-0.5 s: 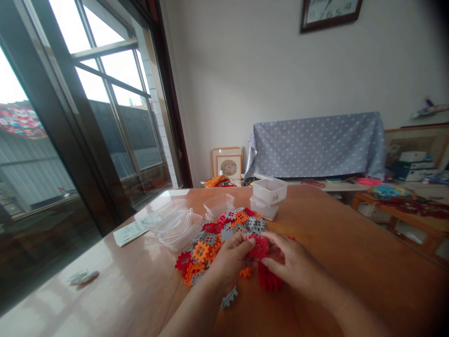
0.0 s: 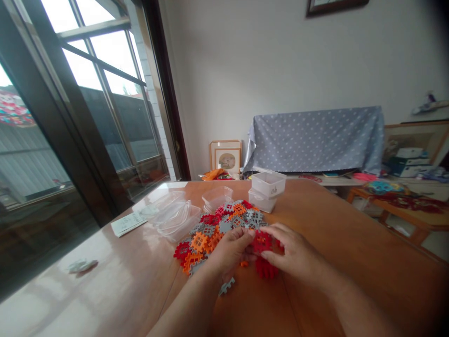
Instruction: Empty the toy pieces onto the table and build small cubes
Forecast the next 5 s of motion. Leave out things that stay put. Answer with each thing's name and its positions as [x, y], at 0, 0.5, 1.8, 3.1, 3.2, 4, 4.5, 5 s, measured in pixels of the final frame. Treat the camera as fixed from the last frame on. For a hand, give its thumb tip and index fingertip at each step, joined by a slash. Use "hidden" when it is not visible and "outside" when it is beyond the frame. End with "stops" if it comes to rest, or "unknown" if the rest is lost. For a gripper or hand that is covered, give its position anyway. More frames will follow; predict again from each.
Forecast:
red waffle block: [261, 242] [264, 255] stops
left hand: [255, 232]/[253, 241] [251, 248]/[251, 247] [225, 236]/[213, 220] [223, 218]/[228, 214] [220, 215]/[225, 212] [207, 217]/[208, 214] [185, 229]/[186, 228] [199, 260]/[193, 245]
right hand: [266, 253]/[259, 232] [271, 267]/[262, 247] [269, 241]/[264, 235] [266, 245]/[260, 239] [266, 245]/[260, 239] [265, 245]/[260, 239] [265, 246]/[260, 242] [264, 248]/[258, 245]

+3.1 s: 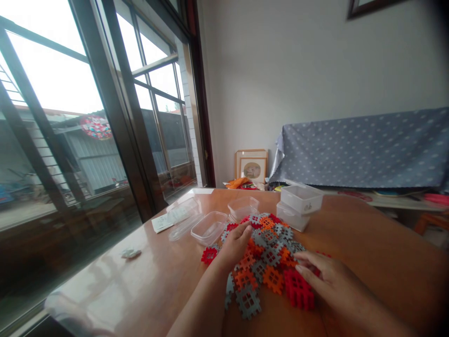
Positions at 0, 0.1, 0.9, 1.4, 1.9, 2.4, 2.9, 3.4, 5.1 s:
left hand: [252, 229]/[256, 226] [248, 225]/[253, 222] [235, 225]/[236, 223] [214, 234]/[215, 233] [225, 268]/[219, 251] [230, 248]/[232, 237] [266, 264]/[258, 236] [257, 256]/[265, 239] unknown

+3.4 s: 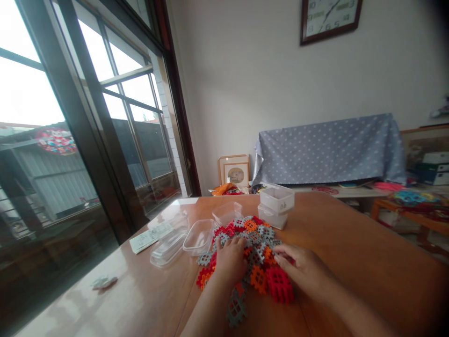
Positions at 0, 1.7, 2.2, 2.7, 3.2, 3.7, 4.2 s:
red waffle block: hidden hidden hidden hidden hidden [254, 249] [273, 257]
right hand: [278, 259]/[272, 256] [280, 259]/[274, 254] [279, 258]/[274, 254] [279, 258]/[274, 254] [280, 257]/[274, 252] [273, 264]/[269, 245] [275, 269]/[270, 243]

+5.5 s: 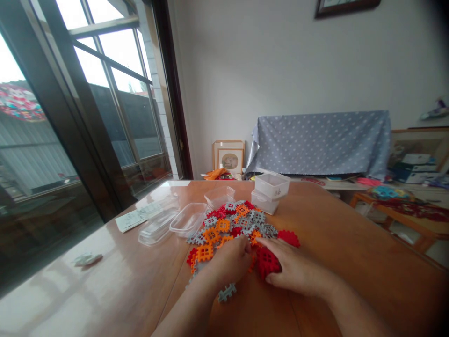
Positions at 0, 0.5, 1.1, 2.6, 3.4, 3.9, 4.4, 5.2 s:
left hand: [243, 259]/[247, 257] [235, 246]/[238, 245] [226, 237]/[226, 240] [225, 256]/[228, 243] [240, 256]/[246, 254] [251, 264]/[257, 262] [250, 266]/[256, 259] [251, 268]/[258, 257]
right hand: [274, 279]/[257, 240] [272, 280]/[257, 239] [275, 283]/[255, 243] [270, 239]/[263, 232] [274, 283]/[264, 243] [276, 287]/[266, 259] [274, 290]/[259, 248] [273, 284]/[260, 260]

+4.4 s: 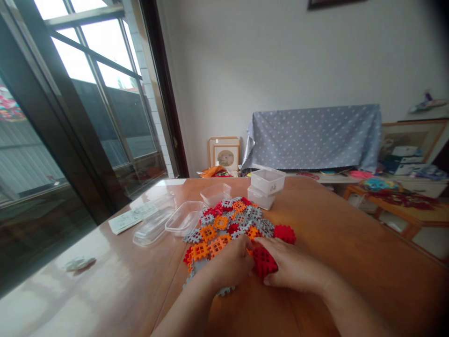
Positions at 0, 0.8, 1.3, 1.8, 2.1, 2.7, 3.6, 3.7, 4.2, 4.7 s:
stack of red waffle blocks: [264, 262] [263, 262] [262, 261] [263, 258] [264, 256] [275, 242] [287, 244] [275, 254] [264, 261] [265, 263]
red waffle block: [264, 259] [263, 259] [262, 258] [263, 256] [264, 253] [275, 239] [287, 242] [275, 251] [264, 259] [265, 260]
left hand: [247, 262]/[252, 255] [247, 264]/[254, 253] [249, 264]/[254, 252] [247, 255]/[250, 248] [250, 243]/[249, 243] [248, 243]/[247, 242] [250, 250]/[250, 247] [249, 249]/[249, 245] [253, 256]/[252, 255] [253, 258]/[253, 254]
right hand: [271, 284]/[255, 244] [270, 278]/[257, 256] [268, 278]/[259, 258] [268, 274]/[259, 255] [269, 272]/[259, 254] [276, 256]/[267, 235] [287, 258]/[278, 237] [278, 269]/[266, 244] [265, 285]/[255, 242] [271, 283]/[264, 241]

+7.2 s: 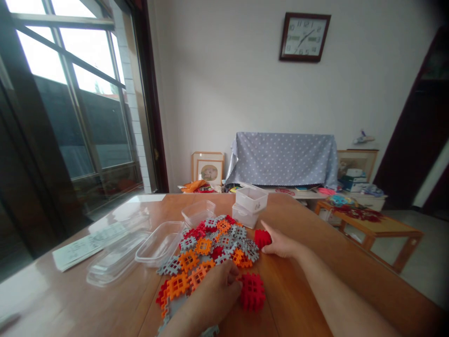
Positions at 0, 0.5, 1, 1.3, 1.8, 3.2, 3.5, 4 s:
stack of red waffle blocks: [252, 292] [252, 292] [253, 293] [254, 293] [270, 267] stops
red waffle block: [252, 287] [252, 287] [253, 289] [253, 289] [270, 263] [271, 257] stops
left hand: [236, 285]/[239, 283] [236, 291]/[241, 282] [237, 292]/[241, 285] [237, 292]/[241, 285] [239, 290]/[241, 280] [231, 276]/[231, 273] [211, 264]/[214, 264] [232, 312]/[232, 284]
right hand: [264, 251]/[262, 221] [265, 275]/[260, 249] [259, 319]/[244, 269] [259, 318]/[245, 273] [273, 283]/[265, 254] [277, 265]/[271, 247] [278, 254]/[272, 246] [242, 286]/[233, 283]

